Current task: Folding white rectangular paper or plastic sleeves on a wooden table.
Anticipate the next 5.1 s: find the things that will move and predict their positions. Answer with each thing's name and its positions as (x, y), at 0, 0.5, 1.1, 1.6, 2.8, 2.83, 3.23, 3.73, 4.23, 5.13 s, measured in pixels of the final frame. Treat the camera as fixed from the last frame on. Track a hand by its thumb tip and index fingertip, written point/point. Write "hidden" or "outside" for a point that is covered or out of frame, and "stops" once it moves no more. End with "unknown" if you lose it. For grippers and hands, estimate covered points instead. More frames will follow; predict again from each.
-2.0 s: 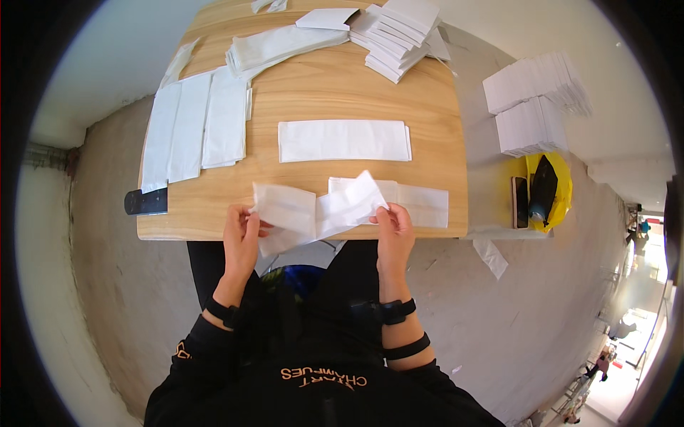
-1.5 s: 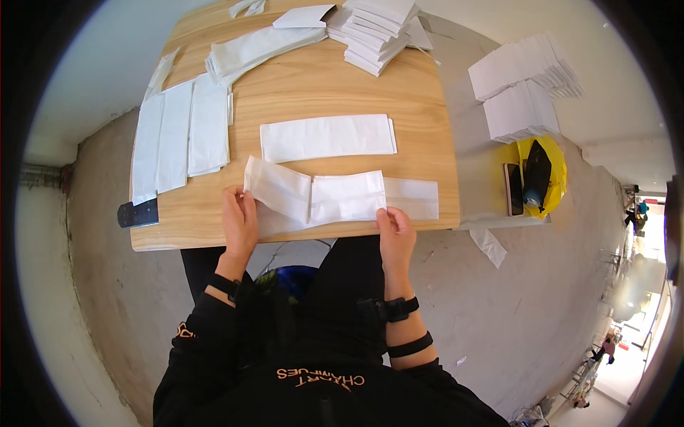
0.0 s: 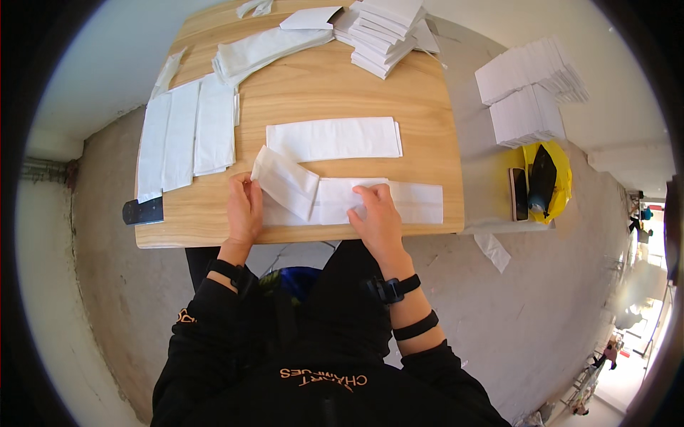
white paper sleeve: (415, 203) (415, 203) (415, 203) (415, 203) (412, 203) (413, 203) (417, 200) (363, 195) (354, 199) (357, 200)
white paper sleeve: (317, 200) (318, 199) (287, 196) (311, 190) (292, 201) stops
left hand: (255, 182)/(250, 177) (246, 190)/(243, 184) (314, 232)/(304, 186) (345, 244)/(335, 188) (335, 239)/(336, 187) unknown
right hand: (352, 214)/(357, 191) (353, 211)/(358, 190) (355, 212)/(361, 190) (406, 211)/(420, 197) (427, 212)/(437, 205) (433, 209)/(440, 203) (430, 201)/(433, 199) (343, 214)/(346, 203) (381, 212)/(386, 197) (387, 208)/(388, 193)

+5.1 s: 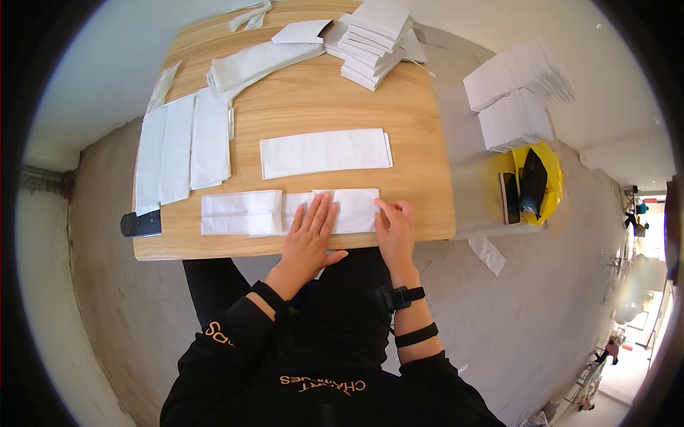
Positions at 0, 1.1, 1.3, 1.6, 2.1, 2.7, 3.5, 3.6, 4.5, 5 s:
white paper sleeve: (265, 212) (244, 217) (228, 226) (195, 246) (316, 213) (356, 215) (352, 212) (351, 212) (326, 214) (330, 218)
left hand: (344, 254)/(334, 203) (222, 220)/(208, 219) (229, 213)/(216, 208) (317, 229)/(299, 196) (291, 228)/(275, 209) (296, 229)/(303, 216) (297, 228)/(299, 218) (297, 228)/(300, 218) (256, 220)/(252, 219) (295, 218)/(292, 217)
right hand: (379, 217)/(379, 202) (342, 218)/(352, 204) (335, 219)/(346, 198) (297, 232)/(319, 197) (391, 192)/(401, 179) (416, 212)/(425, 205) (431, 219)/(447, 207) (430, 216)/(445, 204) (331, 222)/(329, 195) (332, 215)/(341, 189)

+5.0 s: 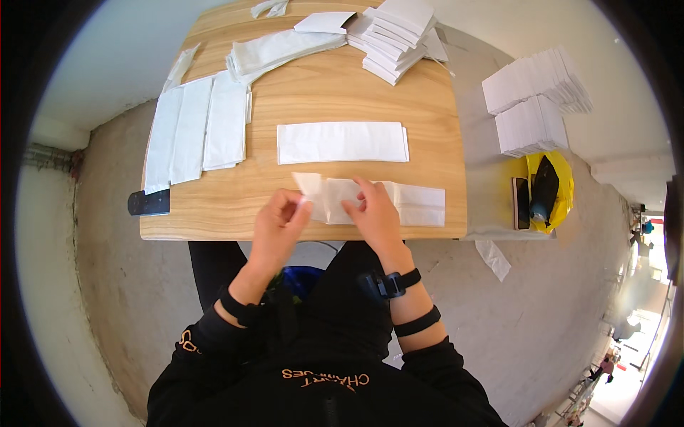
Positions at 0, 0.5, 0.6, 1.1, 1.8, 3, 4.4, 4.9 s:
white paper sleeve: (353, 201) (360, 197) (359, 198) (368, 200) (370, 198) (389, 211) (406, 192) (406, 192)
left hand: (307, 205)/(304, 204) (366, 231)/(364, 214) (363, 240)/(365, 222) (320, 241)/(321, 226) (348, 240)/(338, 190) (341, 250)/(346, 199) (322, 173)/(321, 161) (327, 159)/(326, 157)
right hand: (344, 206)/(355, 180) (367, 198)/(375, 189) (371, 201)/(380, 189) (384, 212)/(396, 198) (392, 212)/(398, 190) (388, 223)/(391, 199) (390, 213)/(393, 204) (392, 193)/(393, 185)

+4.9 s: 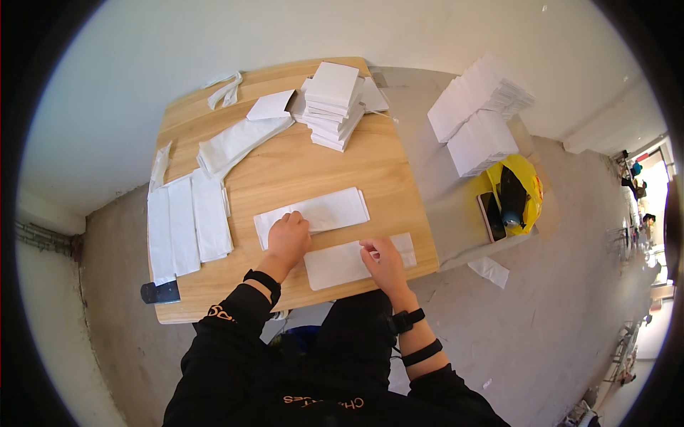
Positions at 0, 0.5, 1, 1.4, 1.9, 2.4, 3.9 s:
white paper sleeve: (312, 216) (313, 215) (308, 217) (283, 258) (279, 269) (276, 273) (298, 273)
left hand: (304, 233)/(302, 232) (302, 230)/(301, 229) (298, 237)/(295, 234) (279, 278)/(277, 275) (313, 270)/(309, 258) (307, 268)/(306, 263) (250, 286)/(250, 276)
right hand: (363, 251)/(363, 244) (359, 240)/(361, 230) (358, 223)/(355, 217) (329, 250)/(328, 240) (326, 260)/(329, 244) (326, 267)/(331, 247) (361, 261)/(369, 249)

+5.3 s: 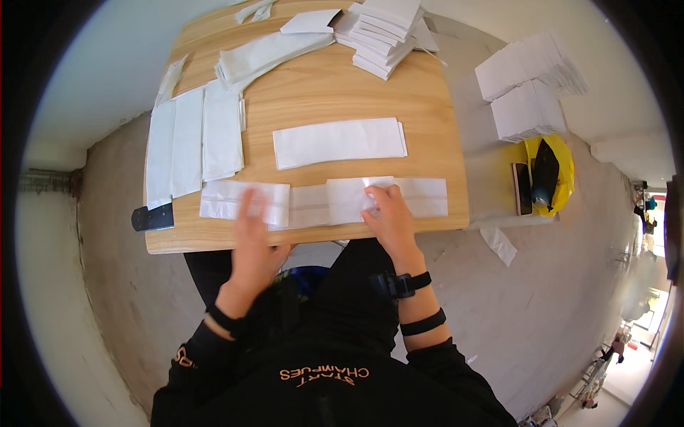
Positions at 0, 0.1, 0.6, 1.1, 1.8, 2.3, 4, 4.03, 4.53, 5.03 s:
white paper sleeve: (421, 197) (421, 197) (421, 197) (421, 197) (419, 196) (372, 195) (364, 199) (363, 198) (356, 197) (356, 197)
white paper sleeve: (297, 205) (295, 203) (296, 200) (293, 200) (279, 202) (279, 202) (279, 202) (279, 202) (279, 202) (286, 197)
left hand: (280, 239)/(262, 194) (321, 245)/(316, 189) (324, 226)/(329, 174) (344, 243)/(337, 191) (343, 245)/(338, 191) (344, 212)/(336, 181) (356, 245)/(349, 193) (356, 246)/(350, 193) (305, 218)/(297, 194) (215, 209)/(208, 208)
right hand: (366, 212)/(369, 192) (363, 212)/(366, 191) (362, 213)/(367, 191) (375, 210)/(382, 190) (429, 197)/(433, 195) (358, 205)/(367, 195) (381, 204)/(383, 185) (376, 204)/(378, 186) (360, 207)/(360, 190) (357, 208)/(358, 189)

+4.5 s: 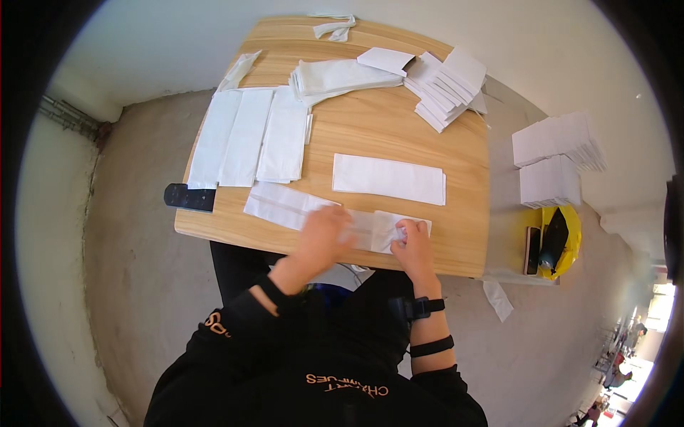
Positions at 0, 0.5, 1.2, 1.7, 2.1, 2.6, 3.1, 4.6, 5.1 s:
white paper sleeve: (308, 211) (323, 216) (399, 224) (404, 235) (400, 236) stops
left hand: (347, 240)/(346, 216) (260, 208)/(252, 205) (352, 246)/(343, 206) (350, 245)/(352, 238) (350, 245)/(350, 237) (349, 246)/(352, 239) (348, 244)/(351, 238) (401, 257)/(399, 244) (376, 265)/(388, 227)
right hand: (394, 241)/(397, 226) (393, 242)/(398, 225) (439, 229)/(449, 220) (453, 241)/(460, 233) (461, 248)/(465, 245) (459, 247)/(465, 243) (412, 239)/(413, 226) (404, 237)/(404, 228) (415, 234)/(426, 223)

